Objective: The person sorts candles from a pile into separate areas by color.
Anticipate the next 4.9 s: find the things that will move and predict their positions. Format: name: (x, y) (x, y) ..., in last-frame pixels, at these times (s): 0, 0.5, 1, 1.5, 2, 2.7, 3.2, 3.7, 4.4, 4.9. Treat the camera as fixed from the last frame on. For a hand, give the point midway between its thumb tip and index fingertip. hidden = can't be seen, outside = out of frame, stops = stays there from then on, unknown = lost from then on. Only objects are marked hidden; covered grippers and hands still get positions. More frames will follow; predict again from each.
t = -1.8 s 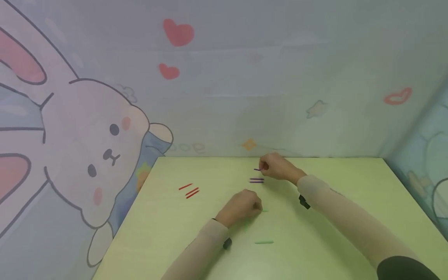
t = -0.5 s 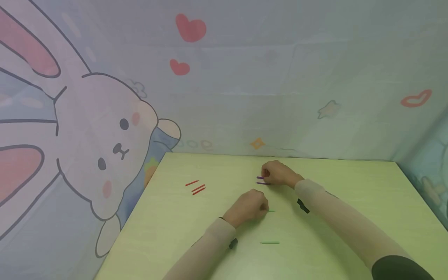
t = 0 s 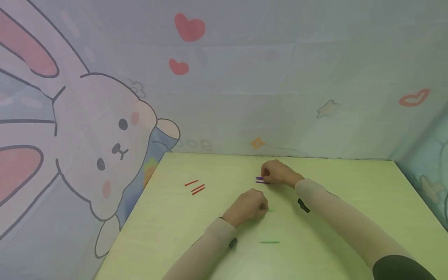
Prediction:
green candle: (269, 211) (270, 211) (271, 210) (271, 210) (271, 210) (271, 210) (282, 207) (301, 203) (312, 197) (318, 195)
green candle: (269, 242) (269, 242) (269, 242) (269, 242) (269, 242) (272, 240) (273, 253) (271, 264) (272, 268) (273, 269)
left hand: (261, 206) (261, 206) (262, 205) (262, 205) (262, 205) (261, 205) (272, 200) (288, 195) (302, 190) (308, 188)
right hand: (260, 176) (263, 174) (273, 186) (275, 216) (271, 231) (274, 233) (277, 244) (276, 254) (277, 257) (278, 258)

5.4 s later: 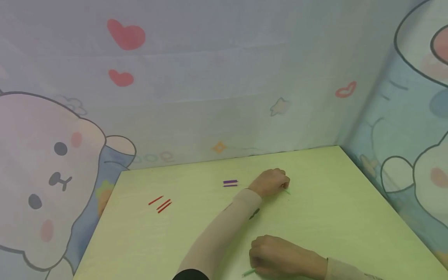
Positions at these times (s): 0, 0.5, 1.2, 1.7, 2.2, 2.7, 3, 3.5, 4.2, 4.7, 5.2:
green candle: (250, 272) (250, 272) (248, 268) (247, 256) (254, 231) (259, 215) (264, 199) (281, 180) (295, 183) stops
left hand: (279, 184) (279, 186) (273, 184) (259, 176) (237, 178) (226, 198) (226, 208) (225, 213) (224, 218) (217, 225) (213, 233)
right hand: (253, 259) (253, 259) (251, 257) (250, 246) (256, 225) (260, 211) (265, 198) (278, 181) (294, 183) stops

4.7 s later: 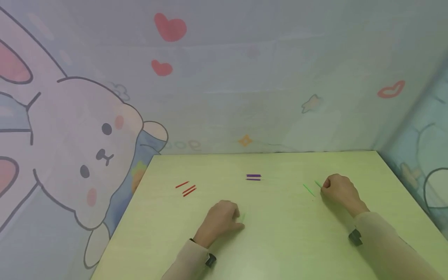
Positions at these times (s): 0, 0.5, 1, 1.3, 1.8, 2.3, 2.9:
right hand: (318, 187) (318, 187) (317, 187) (317, 187) (317, 186) (302, 184) (300, 188)

